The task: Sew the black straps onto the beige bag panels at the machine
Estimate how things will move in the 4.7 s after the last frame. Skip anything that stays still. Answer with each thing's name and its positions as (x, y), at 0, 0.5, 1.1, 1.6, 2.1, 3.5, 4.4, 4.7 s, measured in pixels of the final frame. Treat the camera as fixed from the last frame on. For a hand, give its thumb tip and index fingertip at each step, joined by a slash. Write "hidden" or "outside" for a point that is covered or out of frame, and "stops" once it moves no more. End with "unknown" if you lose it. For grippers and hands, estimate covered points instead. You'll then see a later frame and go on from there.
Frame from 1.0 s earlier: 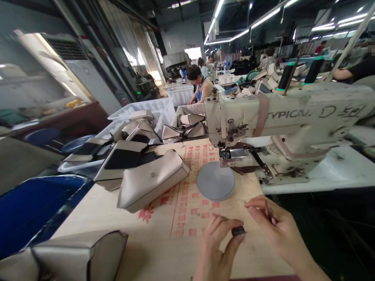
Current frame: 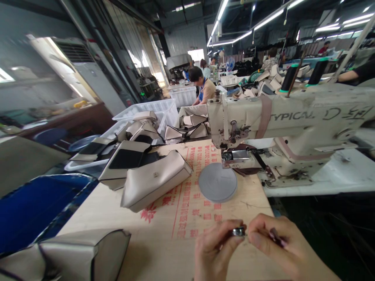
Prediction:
small metal bobbin case: (238, 231) (226, 214) (210, 204) (213, 192) (222, 176) hidden hidden hidden
pink thread snips: (277, 238) (248, 258) (232, 212) (236, 211) (236, 211) (236, 211) (236, 211) (231, 211)
left hand: (242, 238)/(242, 228) (228, 219)/(226, 209) (210, 207)/(210, 199) (216, 195)/(214, 180) (217, 183)/(219, 191) (224, 170)/(230, 165) (221, 175)/(224, 180) (202, 162)/(204, 162)
right hand: (249, 237)/(254, 251) (230, 242)/(226, 243) (225, 208)/(221, 202) (219, 195)/(218, 195) (222, 174)/(224, 176) (227, 155)/(225, 155) (234, 169)/(228, 166) (234, 206)/(228, 206)

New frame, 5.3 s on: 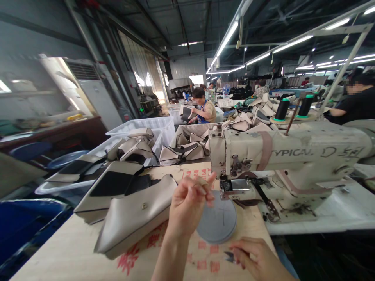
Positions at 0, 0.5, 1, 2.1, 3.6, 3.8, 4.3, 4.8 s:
left hand: (196, 190)/(200, 199) (224, 216)/(225, 224) unknown
right hand: (237, 252)/(228, 253) (226, 182)/(218, 180) (229, 217)/(225, 222) (223, 181)/(226, 188) (214, 192)/(213, 192) (221, 206)/(219, 210) (243, 232)/(242, 243) (239, 232)/(240, 241)

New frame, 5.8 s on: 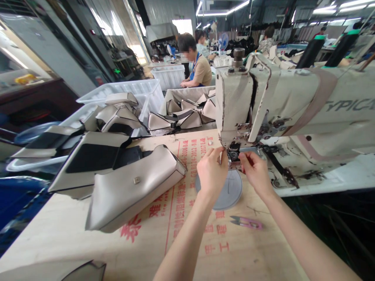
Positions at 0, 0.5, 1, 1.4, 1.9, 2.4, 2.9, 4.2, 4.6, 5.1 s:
pink thread snips: (247, 222) (247, 222) (247, 222) (247, 222) (247, 222) (247, 222) (247, 222) hidden (253, 187) (251, 164)
left hand: (224, 153)/(225, 152) (224, 156)/(224, 156) (224, 155)/(224, 158) (225, 156)/(225, 159) (225, 156)/(225, 159) (226, 155)/(226, 161) (231, 184)/(239, 175) (236, 193)/(240, 193) (233, 189)/(238, 190) (225, 163)/(228, 162)
right hand: (241, 155)/(240, 160) (242, 158)/(241, 163) (239, 157)/(239, 162) (239, 156)/(239, 162) (238, 158)/(239, 162) (232, 156)/(235, 155) (238, 188)/(240, 191) (246, 194)/(244, 197) (244, 189)/(243, 185) (244, 162)/(246, 170)

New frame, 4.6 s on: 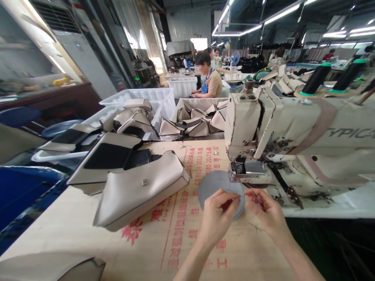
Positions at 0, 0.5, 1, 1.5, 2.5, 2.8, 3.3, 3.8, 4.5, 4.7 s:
pink thread snips: (258, 201) (259, 178) (253, 173) (252, 173) (249, 171) (248, 170) (244, 174) (244, 172) (251, 178) (250, 178)
left hand: (238, 201)/(242, 202) (231, 174)/(234, 173) (226, 171)/(229, 168) (227, 170)/(230, 167) (227, 170)/(230, 168) (228, 170)/(231, 168) (229, 172)/(232, 168) (226, 175)/(228, 166) (230, 174)/(231, 172) (231, 179)/(234, 181)
right hand: (248, 201)/(247, 198) (250, 174)/(252, 183) (246, 170)/(249, 176) (245, 170)/(249, 177) (242, 170)/(247, 173) (240, 170)/(245, 171) (239, 172)/(239, 170) (240, 171)/(240, 169) (242, 173)/(240, 171) (243, 174)/(240, 171)

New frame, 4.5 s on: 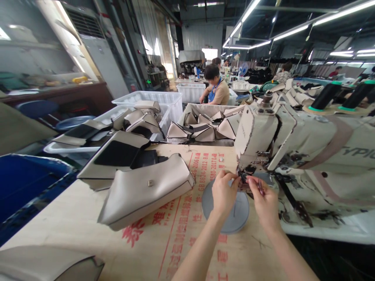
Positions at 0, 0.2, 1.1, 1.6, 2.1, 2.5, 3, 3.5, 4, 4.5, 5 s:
pink thread snips: (260, 188) (259, 188) (276, 202) (265, 184) (258, 183) (257, 183) (257, 183) (257, 183) (257, 183) stops
left hand: (238, 182)/(240, 180) (239, 187)/(242, 189) (241, 192)/(242, 195) (235, 177)/(239, 178) stops
right hand: (251, 182)/(248, 179) (252, 182)/(248, 179) (263, 197)/(262, 201) (254, 180)/(256, 182) (250, 180)/(254, 183) (250, 181)/(254, 183) (249, 181)/(253, 183) (249, 182)/(253, 183) (249, 182)/(253, 183) (249, 181)/(253, 183) (246, 180)/(251, 182)

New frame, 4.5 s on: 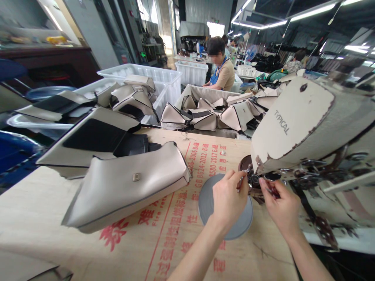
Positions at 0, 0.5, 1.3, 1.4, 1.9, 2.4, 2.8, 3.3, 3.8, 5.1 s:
pink thread snips: (271, 188) (270, 187) (307, 199) (296, 206) hidden hidden hidden hidden (288, 214) (306, 192)
left hand: (245, 180)/(248, 177) (246, 180)/(249, 179) (235, 201)/(239, 193) (239, 205)/(242, 196) (320, 197)/(307, 177) (316, 178)/(300, 177) (309, 188)/(302, 183) (290, 211)/(302, 210) (316, 181)/(316, 179) (324, 157)/(320, 160)
right hand: (262, 186)/(265, 188) (259, 184)/(263, 186) (287, 198)/(280, 197) (282, 199)/(278, 203) (267, 206)/(268, 213) (266, 193)/(269, 207) (266, 195)/(269, 208) (260, 192)/(260, 202) (281, 209)/(276, 216) (298, 190)/(307, 159)

